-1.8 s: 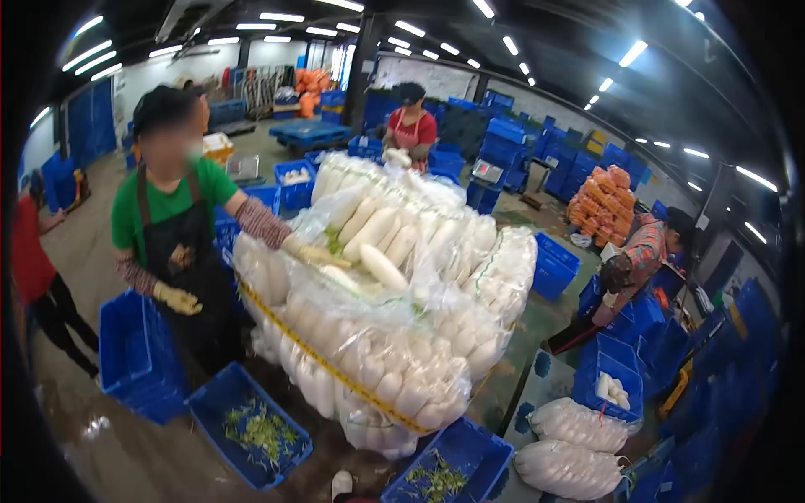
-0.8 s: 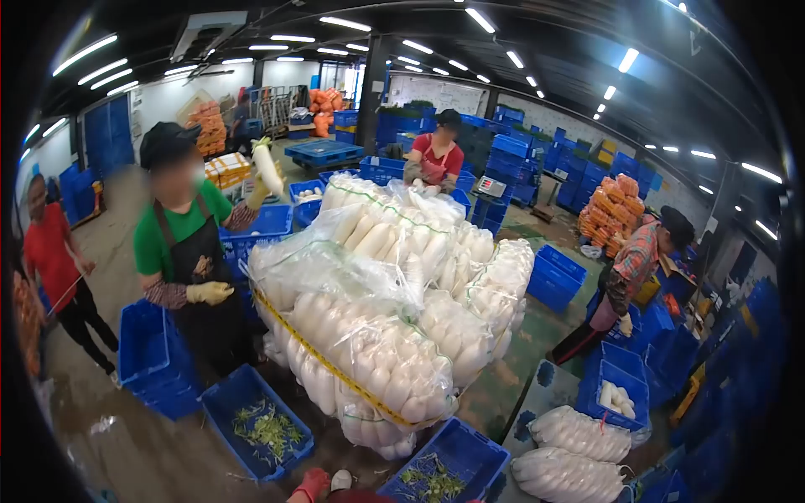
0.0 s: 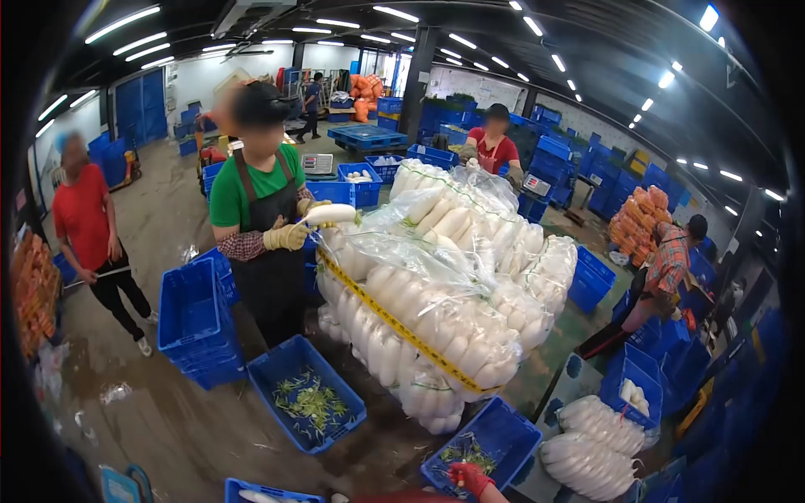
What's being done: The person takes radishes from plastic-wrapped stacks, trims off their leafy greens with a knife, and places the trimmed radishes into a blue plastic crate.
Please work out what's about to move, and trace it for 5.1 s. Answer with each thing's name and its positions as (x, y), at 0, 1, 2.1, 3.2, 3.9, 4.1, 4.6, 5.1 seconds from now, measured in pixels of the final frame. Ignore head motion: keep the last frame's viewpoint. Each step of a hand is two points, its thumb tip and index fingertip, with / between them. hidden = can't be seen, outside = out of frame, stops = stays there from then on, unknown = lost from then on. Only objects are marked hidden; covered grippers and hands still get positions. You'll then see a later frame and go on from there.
curved knife: (463, 460) (383, 457) (382, 472) (508, 422) (511, 388) (508, 398) (514, 359) (524, 342)
long white radish: (451, 255) (451, 255) (451, 255) (451, 255) (451, 255) (453, 259) (455, 218) (491, 308)
left hand: (313, 477)/(309, 474) outside outside (464, 264)/(460, 255) (472, 227)/(454, 219) (462, 258)/(440, 256) (471, 221)/(450, 207) (480, 297)/(472, 291)
right hand: (451, 463)/(449, 468) (389, 470)/(393, 469) (390, 487)/(395, 479) (493, 428)/(495, 433) (497, 391)/(498, 395) (495, 397)/(497, 401) (502, 364)/(502, 365) (517, 349)/(515, 346)

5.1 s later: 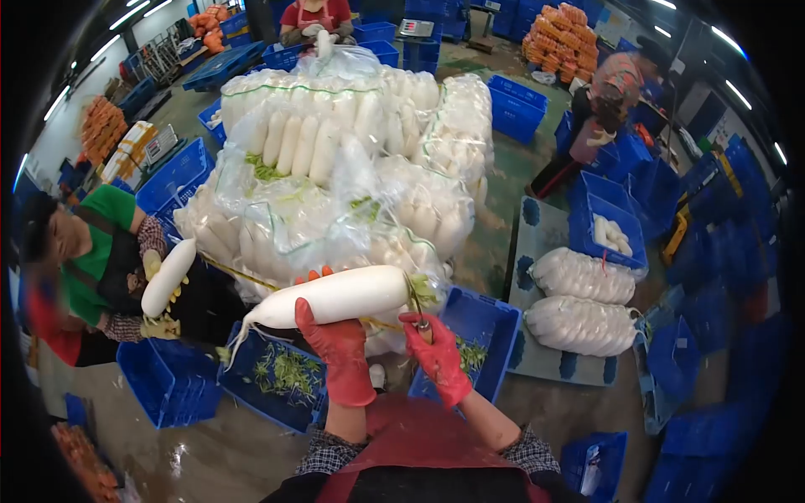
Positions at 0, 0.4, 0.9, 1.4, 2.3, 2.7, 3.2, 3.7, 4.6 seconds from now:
curved knife: (418, 309) (500, 367) (481, 387) (471, 381) (448, 370) (357, 441) (341, 480) (443, 390) hidden
long white radish: (333, 297) (455, 363) (445, 384) (437, 384) (392, 413) (347, 474) outside outside hidden
left hand: (299, 303)/(298, 277) (425, 352)/(436, 340) (425, 370)/(433, 368) (412, 372)/(431, 371) (396, 404)/(383, 394) (334, 473)/(340, 465) outside (335, 442)/(334, 438) unknown
right hand: (407, 329)/(405, 321) (495, 373)/(498, 366) (479, 390)/(481, 388) (473, 401)/(475, 401) (444, 394)/(438, 396) (362, 448)/(377, 458) (354, 488)/(357, 484) (443, 405)/(448, 400) unknown

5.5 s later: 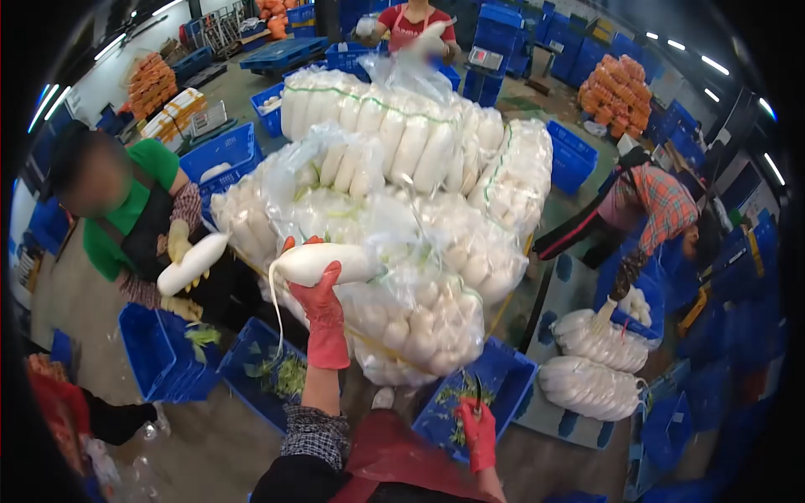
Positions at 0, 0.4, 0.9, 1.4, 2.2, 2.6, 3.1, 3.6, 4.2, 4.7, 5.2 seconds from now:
curved knife: (478, 396) (506, 424) (444, 450) (449, 434) (496, 434) (505, 443) (487, 440) (483, 434) (513, 415) (479, 418) (485, 425)
long white radish: (327, 264) (359, 363) (332, 420) (397, 463) (495, 437) (482, 441) (456, 427) (455, 434) (442, 434) (427, 444) (404, 432)
left hand: (342, 266)/(298, 241) (358, 366)/(320, 353) (302, 449)/(306, 425) (390, 453)/(371, 441) (504, 454)/(497, 434) (493, 451)/(486, 429) (450, 425)/(440, 412) (430, 427)/(437, 416) (404, 422)/(423, 416) (391, 432)/(411, 427) (370, 420)/(382, 413)
right hand: (465, 406)/(464, 404) (498, 444)/(495, 437) (446, 455)/(443, 445) (449, 443)/(445, 433) (509, 446)/(514, 437) (507, 451)/(507, 446) (483, 444)/(483, 444) (480, 443)/(483, 442) (506, 432)/(493, 427) (472, 432)/(477, 436) (478, 443)/(482, 439)

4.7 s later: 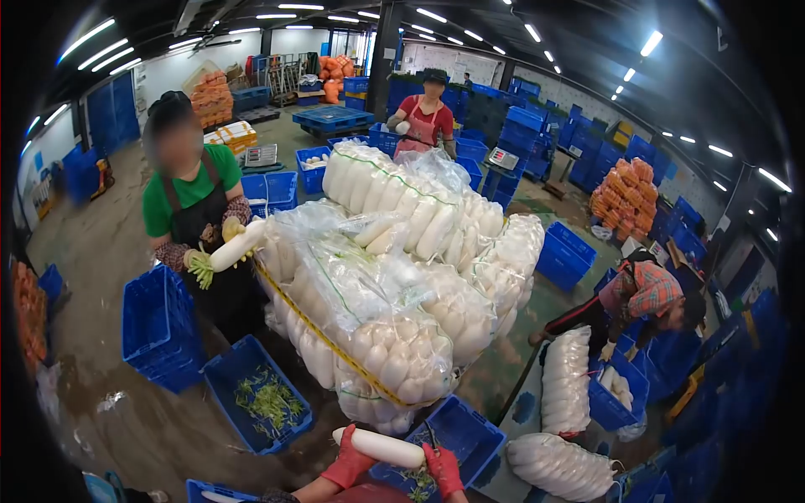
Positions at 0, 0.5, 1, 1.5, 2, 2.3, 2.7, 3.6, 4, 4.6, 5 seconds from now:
curved knife: (433, 439) (437, 447) (437, 447) (435, 446) (433, 446) (437, 449) (434, 445) (436, 444) (432, 440) (445, 417) (458, 390)
long white radish: (381, 448) (363, 437) (362, 442) (360, 439) (360, 440) (361, 439) (359, 434) (360, 430) (361, 429) (356, 433) (342, 433)
left hand: (352, 426)/(371, 430) (336, 416)/(348, 418) (336, 419)/(346, 423) (333, 416)/(344, 420) (334, 416)/(347, 421) (333, 416)/(348, 422) (331, 409)/(348, 416) (335, 404)/(352, 413) (335, 406)/(352, 413) (337, 413)/(351, 417) (311, 412)/(334, 416)
right hand: (424, 448)/(429, 457) (429, 459)/(434, 462) (428, 461)/(434, 460) (424, 460)/(430, 462) (423, 460)/(427, 460) (426, 462)/(430, 463) (421, 459)/(427, 458) (423, 455)/(432, 455) (423, 455)/(430, 454) (655, 284)/(632, 269) (599, 221)/(579, 272)

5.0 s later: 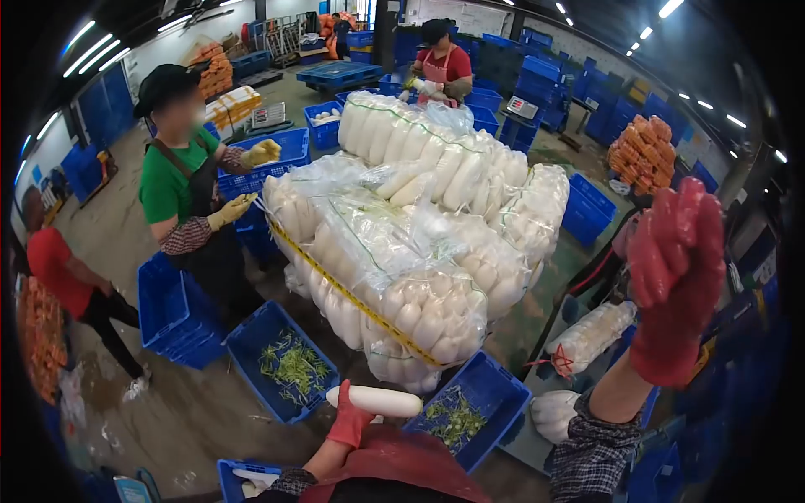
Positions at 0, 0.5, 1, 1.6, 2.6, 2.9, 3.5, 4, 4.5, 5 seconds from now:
curved knife: (511, 355) (558, 287) (429, 390) (359, 422) (414, 421) (463, 416) (488, 415) (506, 414) (509, 412) (515, 361)
long white radish: (377, 401) (361, 414) (323, 463) outside outside outside outside hidden hidden hidden
left hand: (344, 381)/(368, 383) (326, 398)/(345, 397) (290, 473)/(306, 456) outside (183, 289)/(186, 293) (317, 193)/(302, 186) (459, 211)/(462, 196) (408, 412)/(412, 406) (371, 457)/(368, 436) (421, 324)/(417, 299)
right hand: (709, 189)/(689, 241) (517, 321)/(518, 335) (418, 407)/(423, 412) (366, 436)/(374, 440) (410, 436)/(408, 437) (454, 427)/(449, 426) (488, 417)/(481, 415) (496, 430)/(490, 430) (494, 427)/(492, 427) (500, 371)/(498, 375)

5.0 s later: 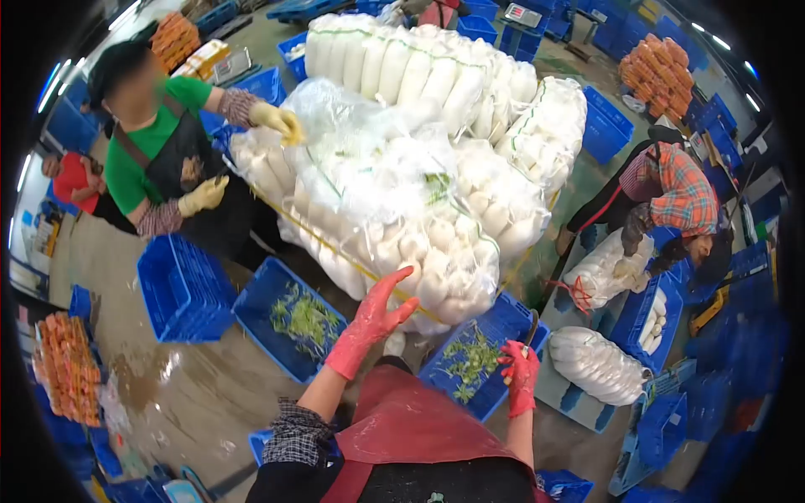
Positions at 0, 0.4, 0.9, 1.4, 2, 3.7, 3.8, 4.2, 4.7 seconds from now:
curved knife: (531, 332) (529, 310) (517, 291) (520, 240) (526, 248) hidden hidden (491, 166) (593, 273)
clear plastic bag: (367, 151) (367, 151) (371, 163) (387, 202) (398, 211) hidden hidden (390, 191) (448, 237)
white radish with leafy top: hidden hidden hidden hidden hidden hidden hidden (423, 196) (292, 279)
left hand: (415, 308)/(408, 276) (408, 227)/(399, 178) (405, 224)/(403, 213) (438, 305)/(441, 292) (422, 307)/(423, 283) unknown
right hand: (514, 345)/(511, 346) (506, 317)/(503, 321) (496, 304)/(495, 306) (493, 263)/(498, 258) (497, 260)/(497, 256) unknown

